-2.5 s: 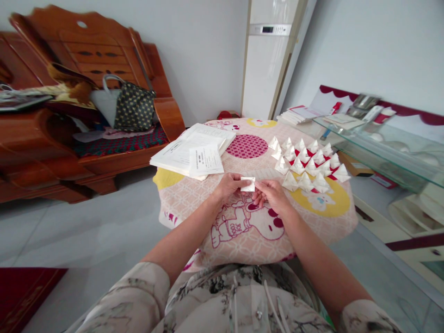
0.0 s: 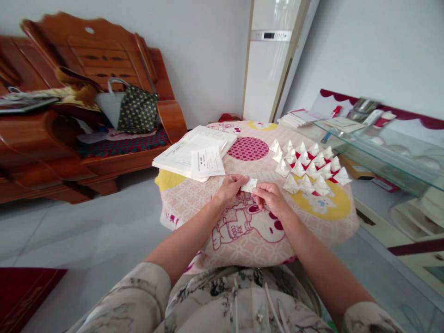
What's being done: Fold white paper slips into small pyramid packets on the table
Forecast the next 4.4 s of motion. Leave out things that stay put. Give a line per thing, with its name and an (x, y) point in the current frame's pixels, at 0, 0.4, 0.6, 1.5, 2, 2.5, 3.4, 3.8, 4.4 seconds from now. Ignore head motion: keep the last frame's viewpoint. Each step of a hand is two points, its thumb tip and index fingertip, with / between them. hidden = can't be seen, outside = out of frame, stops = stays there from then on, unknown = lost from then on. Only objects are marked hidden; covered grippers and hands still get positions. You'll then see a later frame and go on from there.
small folded white paper slip: (249, 186) (249, 187) (250, 186) (253, 197) (253, 196) (251, 196) (251, 197) (251, 197) (251, 189)
left hand: (250, 176)/(246, 189) (250, 177)/(246, 189) (252, 179)/(248, 187) (248, 195)/(255, 195) (248, 200)/(254, 194) (247, 193)/(248, 191) (247, 192)/(248, 190) (246, 191)/(247, 189) (248, 184)/(246, 182)
right hand: (253, 190)/(254, 198) (253, 190)/(254, 198) (253, 190)/(254, 197) (251, 200)/(256, 206) (257, 200)/(254, 204) (256, 193)/(257, 199) (256, 191)/(254, 194) (255, 191)/(253, 193) (258, 181)/(258, 189)

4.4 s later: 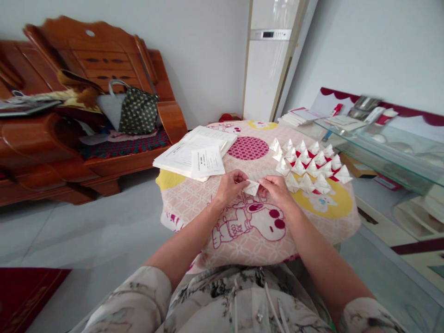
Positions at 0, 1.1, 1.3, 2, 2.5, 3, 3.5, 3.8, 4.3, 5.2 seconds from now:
left hand: (248, 183)/(246, 182) (252, 185)/(247, 184) (254, 185)/(250, 186) (251, 196)/(249, 199) (255, 193)/(251, 198) (255, 191)/(249, 196) (256, 187)/(249, 196) (255, 187)/(249, 192) (251, 183)/(248, 186) (251, 185)/(253, 182)

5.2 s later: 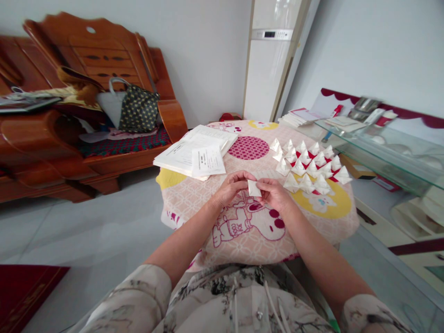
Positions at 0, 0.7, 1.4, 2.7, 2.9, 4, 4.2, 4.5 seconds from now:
left hand: (252, 185)/(254, 182) (247, 184)/(247, 178) (249, 189)/(250, 182) (253, 188)/(254, 184) (252, 189)/(254, 184) (250, 183)/(254, 172) stops
right hand: (256, 184)/(258, 188) (254, 187)/(253, 180) (249, 192)/(246, 190) (250, 189)/(255, 193) (251, 186)/(255, 192) (255, 184)/(255, 187) stops

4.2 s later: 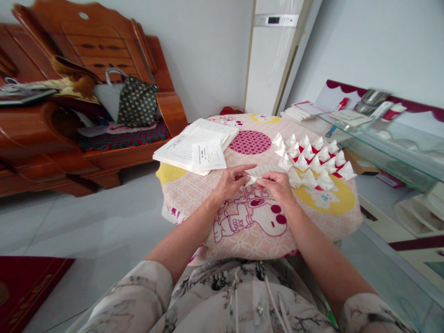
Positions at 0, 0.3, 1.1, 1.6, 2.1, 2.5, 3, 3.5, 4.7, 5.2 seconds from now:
left hand: (251, 179)/(256, 167) (252, 178)/(257, 166) (252, 178)/(256, 172) (253, 195)/(259, 183) (256, 187)/(256, 189) (258, 186)/(254, 191) (258, 188)/(253, 192) (259, 183)/(254, 190) (259, 183)/(251, 191) (259, 188)/(252, 196)

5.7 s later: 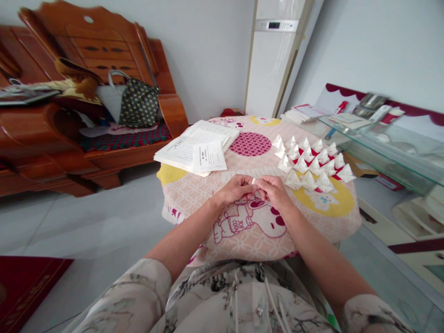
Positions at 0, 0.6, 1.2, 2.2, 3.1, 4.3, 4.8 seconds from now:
left hand: (260, 188)/(252, 194) (260, 186)/(249, 192) (255, 175)/(254, 182) (250, 184)/(245, 182) (248, 187)/(251, 185) (253, 184)/(252, 183) (245, 182)/(247, 183)
right hand: (255, 181)/(261, 191) (256, 178)/(261, 191) (257, 176)/(260, 189) (253, 186)/(254, 176) (255, 186)/(253, 185) (258, 183)/(257, 188) (264, 183)/(255, 183)

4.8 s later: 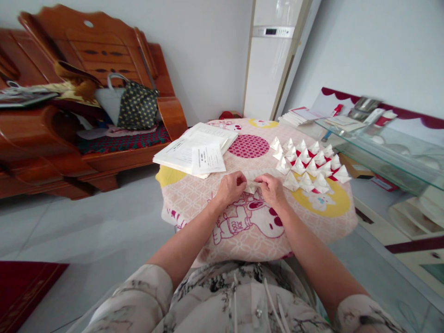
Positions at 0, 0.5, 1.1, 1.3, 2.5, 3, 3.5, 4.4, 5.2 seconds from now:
right hand: (263, 184)/(254, 184) (258, 185)/(250, 186) (255, 185)/(252, 185) (256, 183)/(252, 184) (257, 181)/(252, 183) (255, 184)/(249, 184) (253, 183)/(252, 183) (254, 186)/(250, 181) (258, 181)/(252, 176)

